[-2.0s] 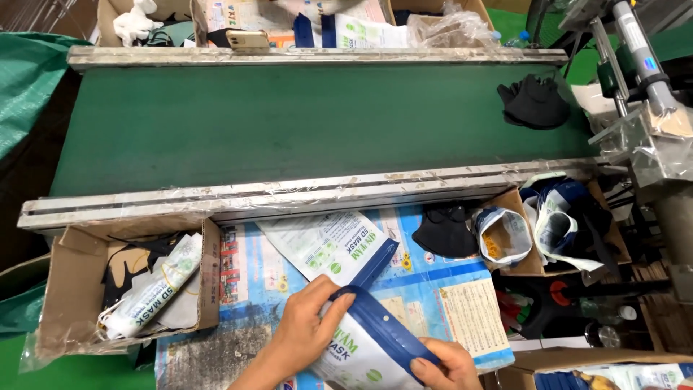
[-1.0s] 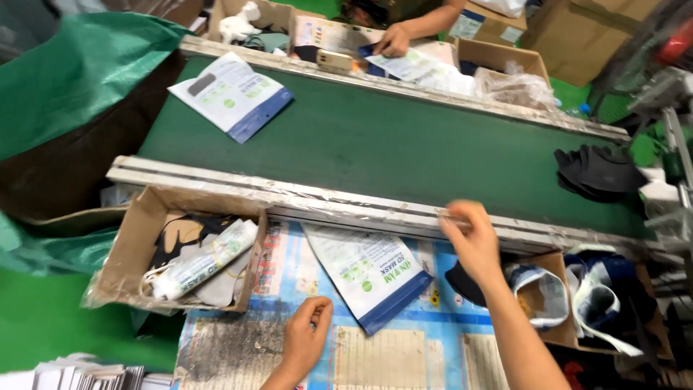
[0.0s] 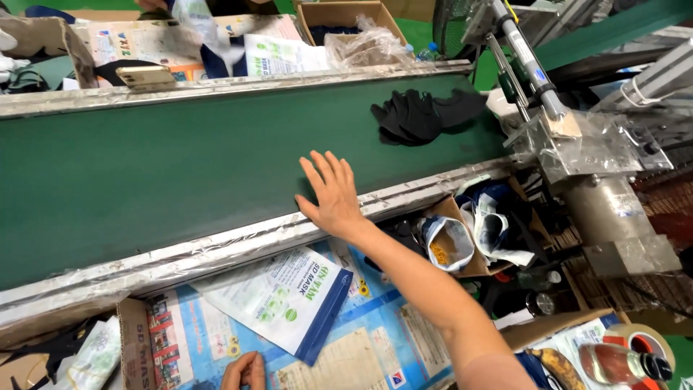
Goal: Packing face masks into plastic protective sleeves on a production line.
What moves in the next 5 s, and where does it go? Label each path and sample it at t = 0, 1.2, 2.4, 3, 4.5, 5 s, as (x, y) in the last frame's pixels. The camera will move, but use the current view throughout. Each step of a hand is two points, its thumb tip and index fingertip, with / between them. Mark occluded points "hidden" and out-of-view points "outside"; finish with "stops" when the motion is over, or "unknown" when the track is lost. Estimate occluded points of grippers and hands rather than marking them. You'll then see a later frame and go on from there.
stack of black face masks: (408, 118) outside outside outside (389, 322) (385, 328)
left hand: (257, 355)/(251, 354) outside outside outside (317, 340)/(313, 333) (312, 335)/(309, 332)
right hand: (299, 199)/(304, 160) outside/(305, 350) outside outside (372, 330)/(363, 323) (367, 342)/(360, 322)

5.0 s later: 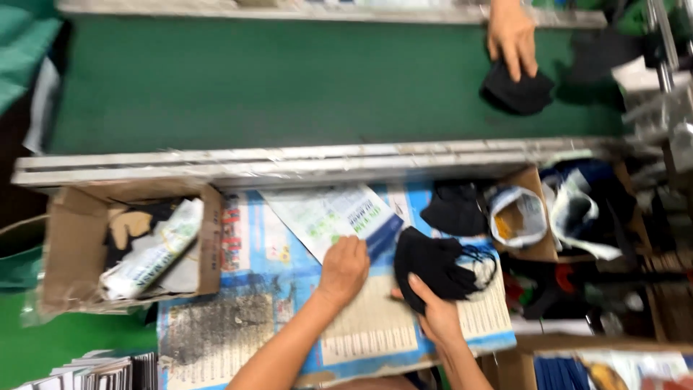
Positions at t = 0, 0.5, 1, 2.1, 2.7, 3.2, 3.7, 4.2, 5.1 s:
stack of black face masks: (435, 268) (405, 281) hidden hidden hidden hidden hidden hidden hidden
white and blue mask pouch: (338, 222) (331, 241) (349, 268) outside outside outside (410, 389) (338, 287) (140, 95)
left hand: (363, 255)/(361, 252) (358, 277)/(355, 271) (376, 324)/(376, 317) outside outside outside outside (301, 244)/(299, 244) (356, 272)/(357, 258)
right hand: (412, 278)/(410, 260) (382, 287)/(381, 275) (399, 277)/(395, 262) unknown

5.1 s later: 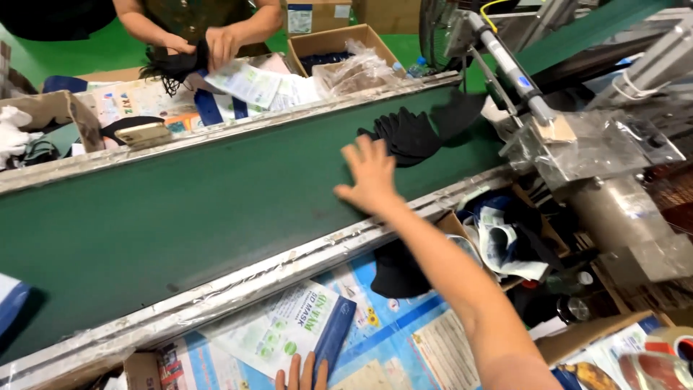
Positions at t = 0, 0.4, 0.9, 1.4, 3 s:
stack of black face masks: (403, 136) (381, 132) outside outside (408, 341)
right hand: (340, 192)/(348, 149) (382, 157)/(379, 138) outside/(338, 388) outside (392, 351)/(380, 347)

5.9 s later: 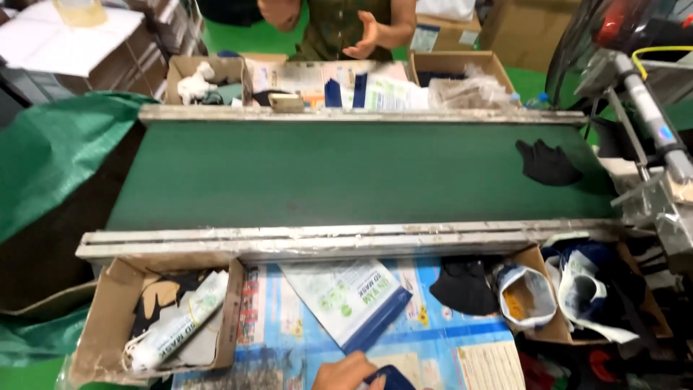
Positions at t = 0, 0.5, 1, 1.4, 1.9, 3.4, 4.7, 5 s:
white and blue mask pouch: (388, 380) (373, 385) (320, 286) (118, 181) hidden hidden hidden hidden
stack of black face masks: (548, 164) (548, 164) (548, 164) (548, 164) (548, 164) (548, 164) (479, 159) (419, 229)
left hand: (385, 380)/(374, 380) (380, 384)/(368, 385) (267, 278)/(265, 275) (351, 358)/(349, 354) outside outside outside outside/(380, 380)

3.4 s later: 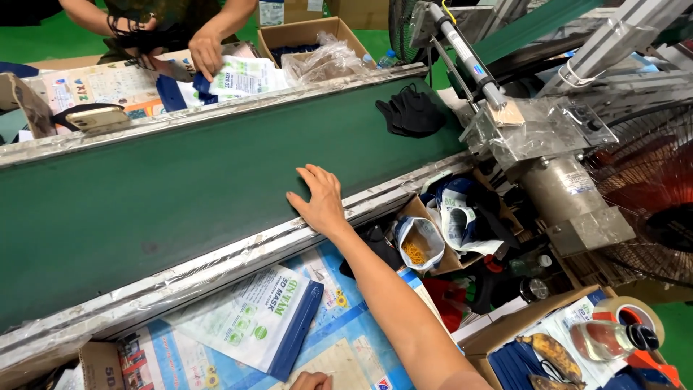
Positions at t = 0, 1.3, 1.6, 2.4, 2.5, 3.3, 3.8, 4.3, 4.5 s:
stack of black face masks: (410, 113) (347, 118) (308, 207) outside outside outside (364, 327) (346, 344) (319, 327)
white and blue mask pouch: (258, 319) (258, 319) (258, 319) (258, 319) (258, 319) (258, 319) (258, 319) (253, 321) (244, 334)
left hand: (329, 375)/(324, 378) (332, 369)/(327, 373) (329, 386)/(313, 369) outside outside outside (291, 351)/(284, 331) (287, 348)/(284, 332) (306, 371)/(294, 353)
right hand: (290, 196)/(300, 169) (333, 142)/(339, 123) (331, 205)/(325, 187) outside outside outside (345, 338)/(334, 337) (332, 359)/(325, 338) (315, 352)/(310, 341)

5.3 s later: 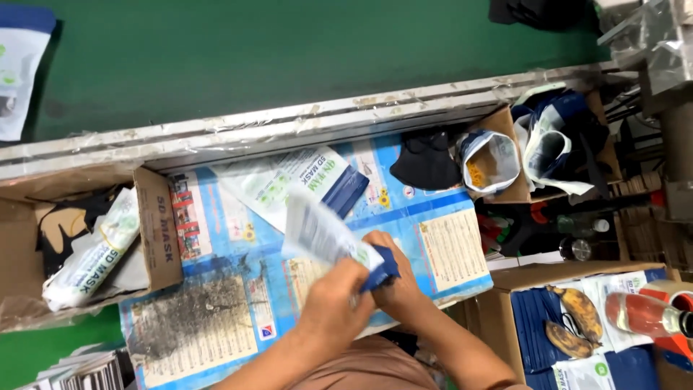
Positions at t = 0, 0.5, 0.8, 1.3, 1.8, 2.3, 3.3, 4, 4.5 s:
white and blue mask pouch: (336, 244) (371, 296) (366, 300) (356, 296) (337, 293) hidden hidden hidden hidden
stack of black face masks: (536, 13) (536, 13) (536, 13) (536, 13) (536, 13) (536, 13) (327, 278) (344, 281) (346, 330)
left hand: (365, 288)/(360, 276) (388, 311)/(379, 264) (365, 296)/(371, 286) (349, 279)/(342, 280) (326, 262)/(325, 258) (203, 232)/(196, 224) (321, 292)/(307, 254) (301, 328)/(328, 297) (337, 326)/(335, 291)
right hand: (360, 268)/(361, 247) (379, 304)/(369, 300) (387, 296)/(386, 260) (382, 298)/(387, 302) (387, 317)/(385, 307) (373, 67)/outside (353, 278)/(340, 242) (355, 318)/(356, 288) (347, 312)/(342, 289)

